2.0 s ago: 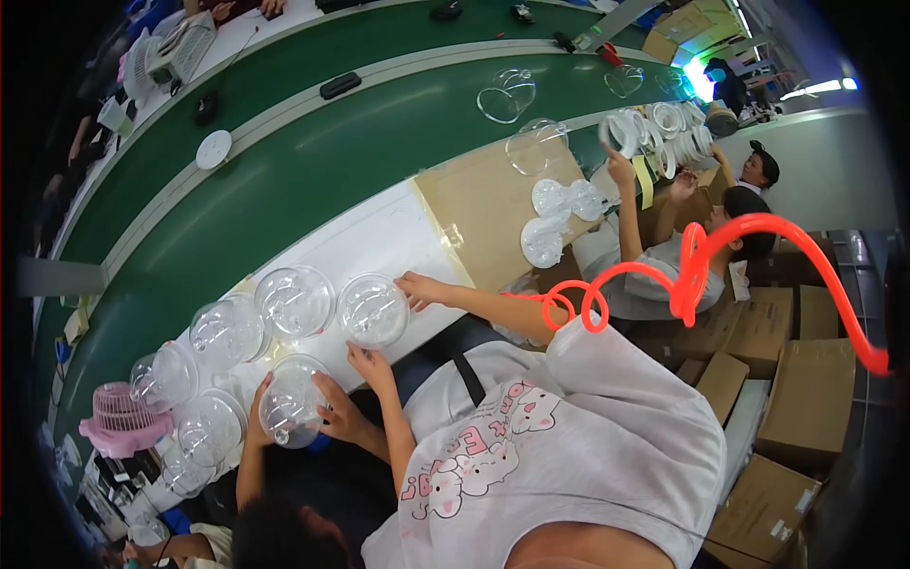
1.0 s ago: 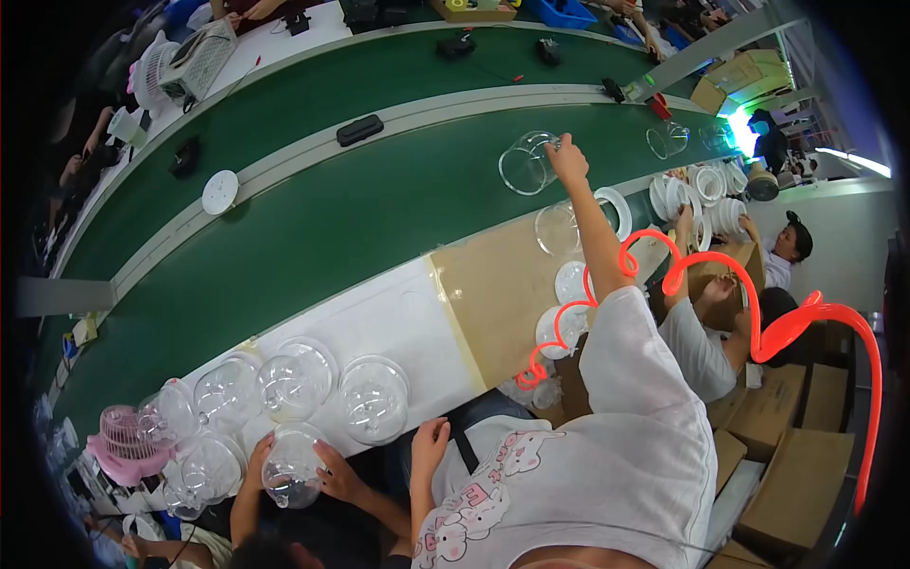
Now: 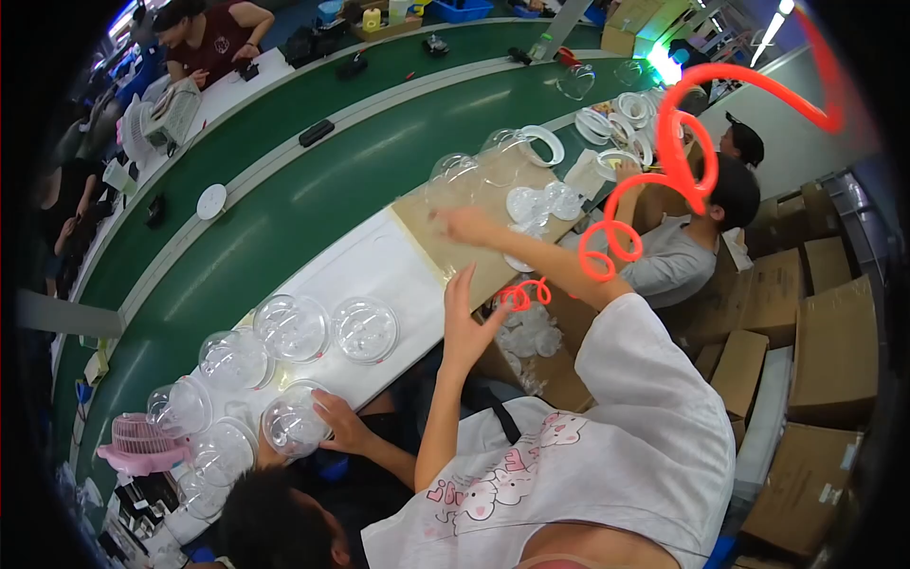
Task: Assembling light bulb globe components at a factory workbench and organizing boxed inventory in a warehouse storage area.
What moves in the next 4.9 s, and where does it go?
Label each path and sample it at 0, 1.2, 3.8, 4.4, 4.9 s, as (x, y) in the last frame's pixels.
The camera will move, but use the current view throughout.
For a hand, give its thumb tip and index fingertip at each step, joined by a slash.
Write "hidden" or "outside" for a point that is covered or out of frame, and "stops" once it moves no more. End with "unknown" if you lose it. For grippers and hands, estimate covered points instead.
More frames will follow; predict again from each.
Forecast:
left hand: (504, 306)/(474, 269) (490, 356)/(482, 343) (540, 374)/(535, 360) (524, 371)/(520, 360) (518, 366)/(514, 355)
right hand: (435, 238)/(432, 221) (652, 488)/(665, 488) (783, 534)/(791, 535) (699, 493)/(714, 487) (771, 541)/(787, 545)

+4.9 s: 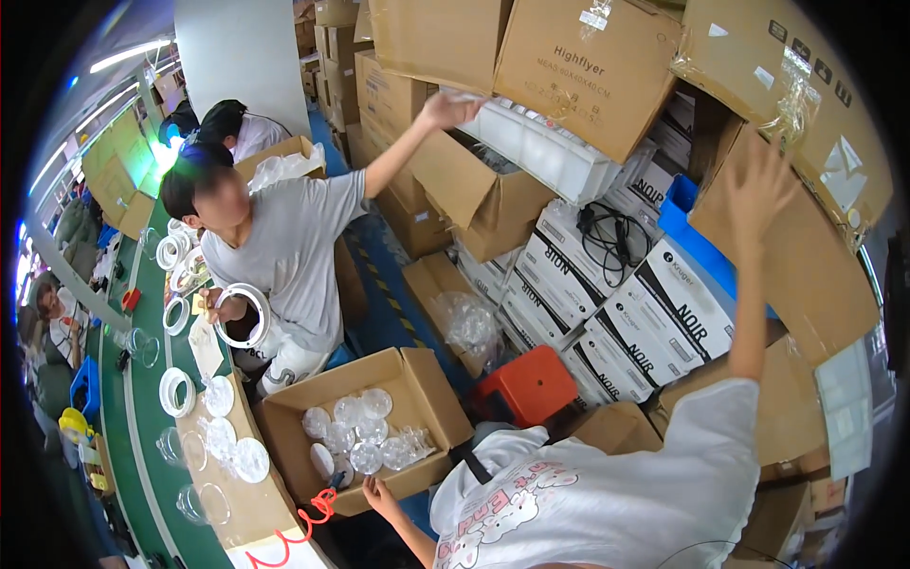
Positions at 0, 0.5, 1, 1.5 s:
plain open cardboard box: (789, 249) (789, 249) (784, 192) (789, 183)
ZFRD cardboard box: (789, 100) (838, 144) (858, 187) (874, 233)
left hand: (377, 479)/(369, 475) (414, 438)/(407, 432) (433, 425)/(425, 416) (441, 404)/(435, 398)

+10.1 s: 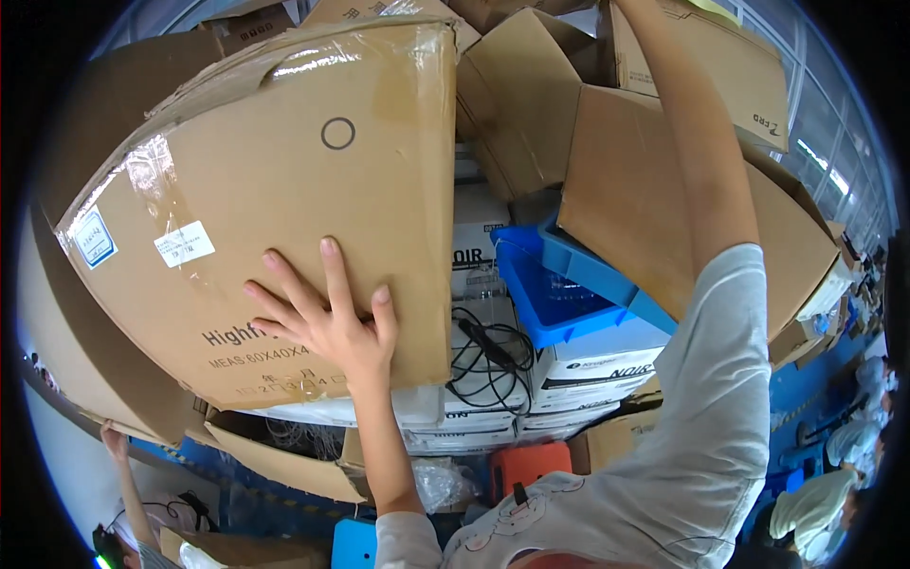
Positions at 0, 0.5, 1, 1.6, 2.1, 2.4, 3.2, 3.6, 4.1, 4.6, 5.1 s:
small carton with white and green labels: (512, 7) hidden hidden outside outside outside outside outside hidden hidden hidden
large Highflyer cardboard box: (270, 228) (270, 228) (265, 267) (291, 253) (421, 252) (419, 313) (85, 203) (106, 318) (150, 348) (174, 355) (218, 344)
right hand: outside outside (498, 299)/(513, 188) (458, 339)/(485, 276) (643, 318)/(647, 274) (661, 354)/(662, 300) unknown

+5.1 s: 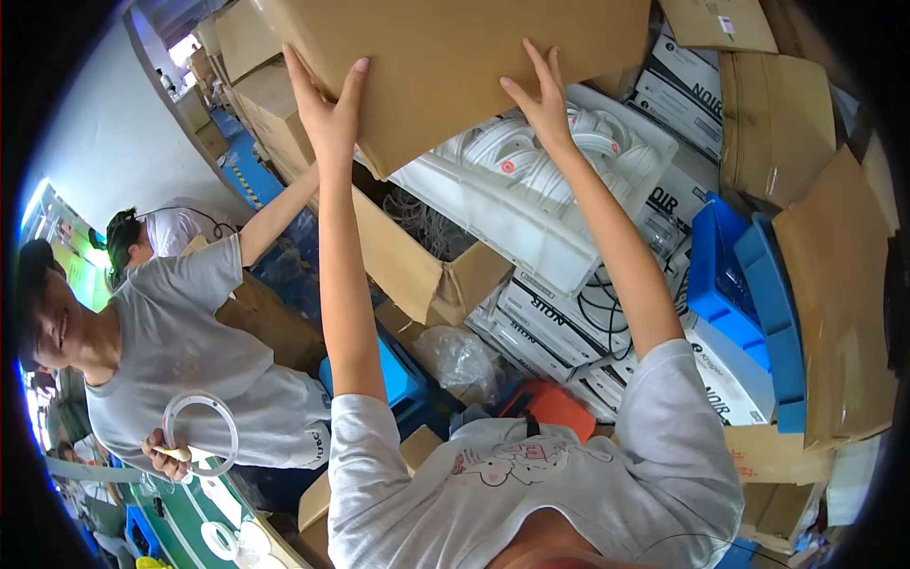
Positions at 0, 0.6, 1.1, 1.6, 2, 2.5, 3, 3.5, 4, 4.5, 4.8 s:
large Highflyer cardboard box: (448, 64) (460, 73) (421, 60) (431, 75) (451, 56) stops
white bin of plastic rings: (533, 178) (544, 183) (541, 180) (526, 206) (548, 219) (540, 212) (531, 205) (526, 213) (533, 220) (479, 290) (488, 352)
left hand: (366, 65)/(292, 50) (401, 145)/(317, 148) (425, 150)/(379, 131) (417, 187)/(358, 163) (395, 156)/(393, 147) (407, 172)/(387, 152) (365, 173)/(365, 165) (397, 174)/(401, 168) (424, 228)/(391, 214) (418, 381)/(360, 360) (434, 491)/(361, 466)
right hand: (504, 80)/(529, 43) (625, 205)/(638, 210) (607, 216)/(608, 242) (626, 178)/(630, 201) (610, 125)/(620, 118) (614, 129)/(625, 122) (576, 116)/(581, 105) (576, 131)/(579, 119) (591, 136)/(606, 128) (564, 170)/(579, 163) (580, 199)/(593, 185)

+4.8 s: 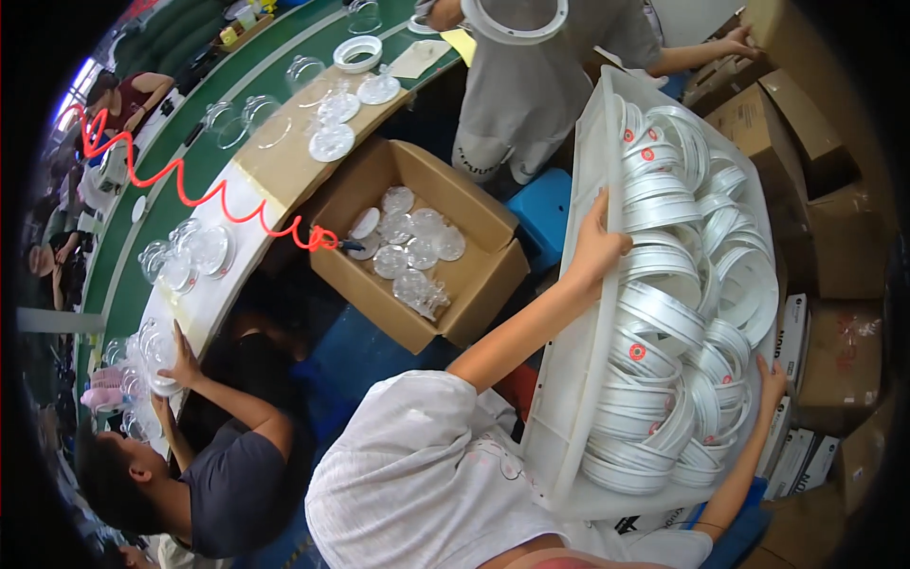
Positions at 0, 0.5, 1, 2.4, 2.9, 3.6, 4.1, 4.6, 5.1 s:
white bin of plastic rings: (668, 299) (573, 314) (449, 294) (437, 272) (442, 266) stops
white plastic ring: hidden hidden hidden hidden (378, 270) (318, 235) (262, 187) (266, 179) (264, 188)
left hand: (627, 250)/(619, 187) (467, 254)/(472, 203) (367, 244)/(375, 210) (312, 304)/(309, 282) (274, 302)/(278, 289) (271, 255)/(285, 222) (242, 240)/(261, 231) (221, 266)/(230, 257) (273, 218)/(263, 201)
right hand: (761, 356)/(766, 367) (696, 380)/(708, 393) (549, 367)/(565, 380) (509, 355)/(536, 358) (381, 287)/(391, 260) (363, 206)/(361, 221) (267, 200)/(279, 187) (271, 207)/(267, 200) (302, 120)/(295, 116)

